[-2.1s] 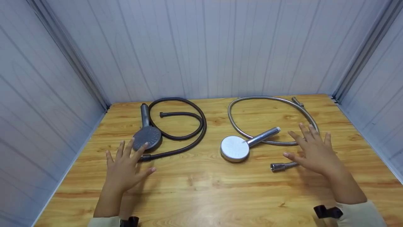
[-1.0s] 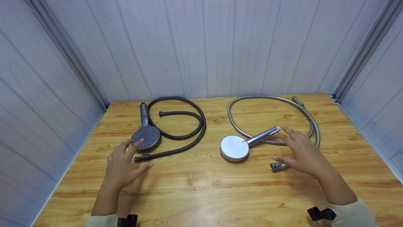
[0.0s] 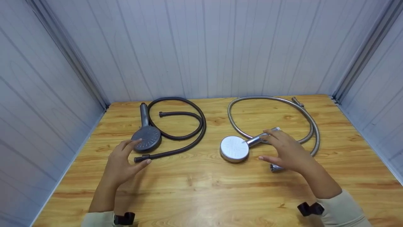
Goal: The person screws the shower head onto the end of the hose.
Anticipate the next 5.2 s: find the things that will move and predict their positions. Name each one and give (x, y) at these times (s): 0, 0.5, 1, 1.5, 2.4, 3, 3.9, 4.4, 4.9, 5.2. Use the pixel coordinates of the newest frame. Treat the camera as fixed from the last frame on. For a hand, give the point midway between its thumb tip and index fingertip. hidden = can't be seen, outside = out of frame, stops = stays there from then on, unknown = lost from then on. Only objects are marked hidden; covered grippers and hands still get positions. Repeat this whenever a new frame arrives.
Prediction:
left hand: (144, 149) (142, 149) (141, 149) (139, 147) (137, 146) (139, 145) (143, 141) (142, 138) (142, 135) (142, 135)
right hand: (258, 147) (249, 148) (244, 148) (239, 146) (224, 150) (213, 151) (199, 151) (192, 149) (185, 150) (182, 150)

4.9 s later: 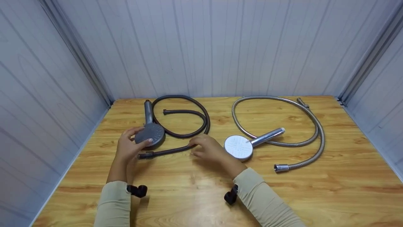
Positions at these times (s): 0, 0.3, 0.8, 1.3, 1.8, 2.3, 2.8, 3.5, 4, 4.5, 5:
dark gray shower head: (150, 127) (150, 127) (151, 127) (150, 127) (150, 127) (148, 131) (147, 133) (145, 137) stops
left hand: (146, 132) (146, 132) (148, 134) (149, 136) (148, 137) (144, 142) (142, 145) (139, 150) (138, 152) (138, 150) (140, 143)
right hand: (189, 148) (186, 148) (185, 148) (188, 147) (194, 145) (201, 141) (203, 141) (207, 142) (207, 141) (196, 142) (190, 143)

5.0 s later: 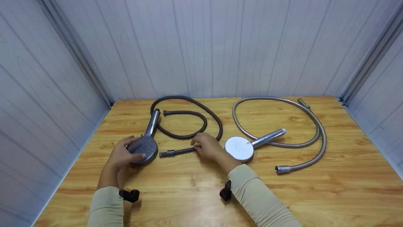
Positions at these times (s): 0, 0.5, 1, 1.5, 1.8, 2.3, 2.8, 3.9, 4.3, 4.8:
dark gray shower head: (147, 139) (148, 140) (149, 140) (146, 142) (145, 143) (145, 144) (143, 147) (141, 149) stops
left hand: (140, 145) (146, 136) (149, 136) (147, 139) (147, 138) (147, 139) (148, 139) (152, 141) stops
right hand: (191, 144) (181, 146) (179, 150) (183, 151) (185, 152) (180, 153) (177, 154) stops

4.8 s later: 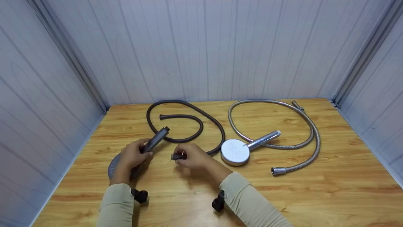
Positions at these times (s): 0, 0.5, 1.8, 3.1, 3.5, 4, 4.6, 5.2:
dark gray shower head: (136, 154) (136, 156) (135, 154) (140, 151) (141, 151) stops
left hand: (149, 144) (151, 145) (149, 145) (158, 144) (159, 144) (160, 143) (161, 145) (163, 147)
right hand: (174, 158) (173, 159) (182, 149) (190, 139) (189, 141) stops

